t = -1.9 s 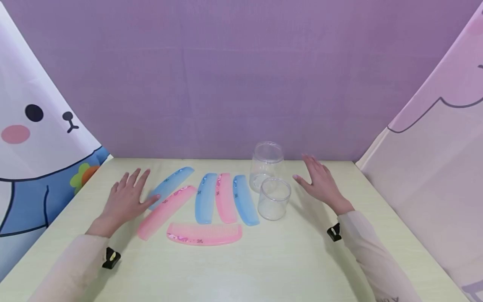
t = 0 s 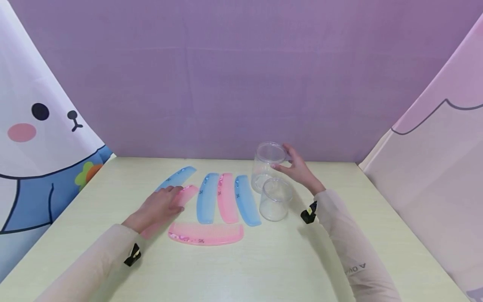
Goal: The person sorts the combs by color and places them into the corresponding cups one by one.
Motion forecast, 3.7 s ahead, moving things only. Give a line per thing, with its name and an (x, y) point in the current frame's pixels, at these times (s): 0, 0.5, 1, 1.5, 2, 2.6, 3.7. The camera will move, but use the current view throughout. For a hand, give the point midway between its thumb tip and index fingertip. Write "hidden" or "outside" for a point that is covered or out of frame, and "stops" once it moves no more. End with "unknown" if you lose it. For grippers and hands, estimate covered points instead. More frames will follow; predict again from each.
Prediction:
pink plastic comb: (168, 212) (168, 212) (167, 213) (167, 212) (166, 211) (168, 197) (203, 147)
left hand: (180, 200) (181, 198) (182, 197) (181, 195) (178, 189) (176, 173) (198, 129)

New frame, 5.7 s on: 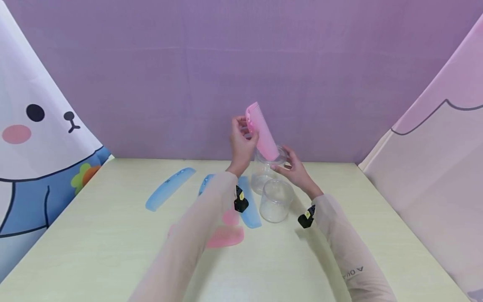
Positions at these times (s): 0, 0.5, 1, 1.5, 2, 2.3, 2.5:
pink plastic comb: (262, 133) (266, 143) (268, 150) (268, 155) (266, 160) stops
left hand: (251, 124) (257, 134) (262, 138) stops

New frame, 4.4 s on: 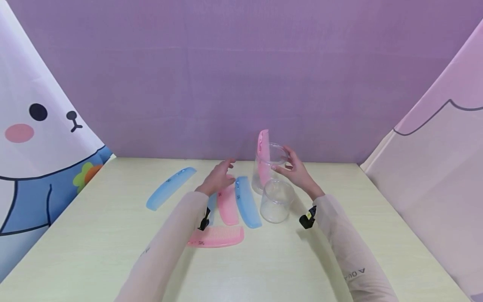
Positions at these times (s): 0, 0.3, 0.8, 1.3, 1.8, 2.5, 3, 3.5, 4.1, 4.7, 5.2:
pink plastic comb: (227, 200) (227, 200) (227, 200) (227, 200) (227, 200) (226, 200) (227, 197) (228, 194) (230, 188) (230, 182) (231, 166)
left hand: (233, 170) (230, 175) (229, 179) (230, 180) (230, 180) (231, 177) (230, 173) (230, 169) (229, 162) (231, 154) (229, 140)

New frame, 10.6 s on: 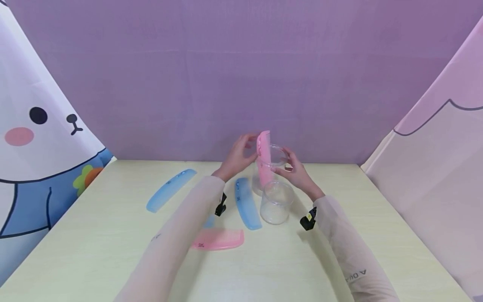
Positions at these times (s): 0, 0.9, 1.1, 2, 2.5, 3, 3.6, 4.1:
left hand: (256, 145) (243, 179) (239, 188) (227, 217) (226, 232) (225, 237) stops

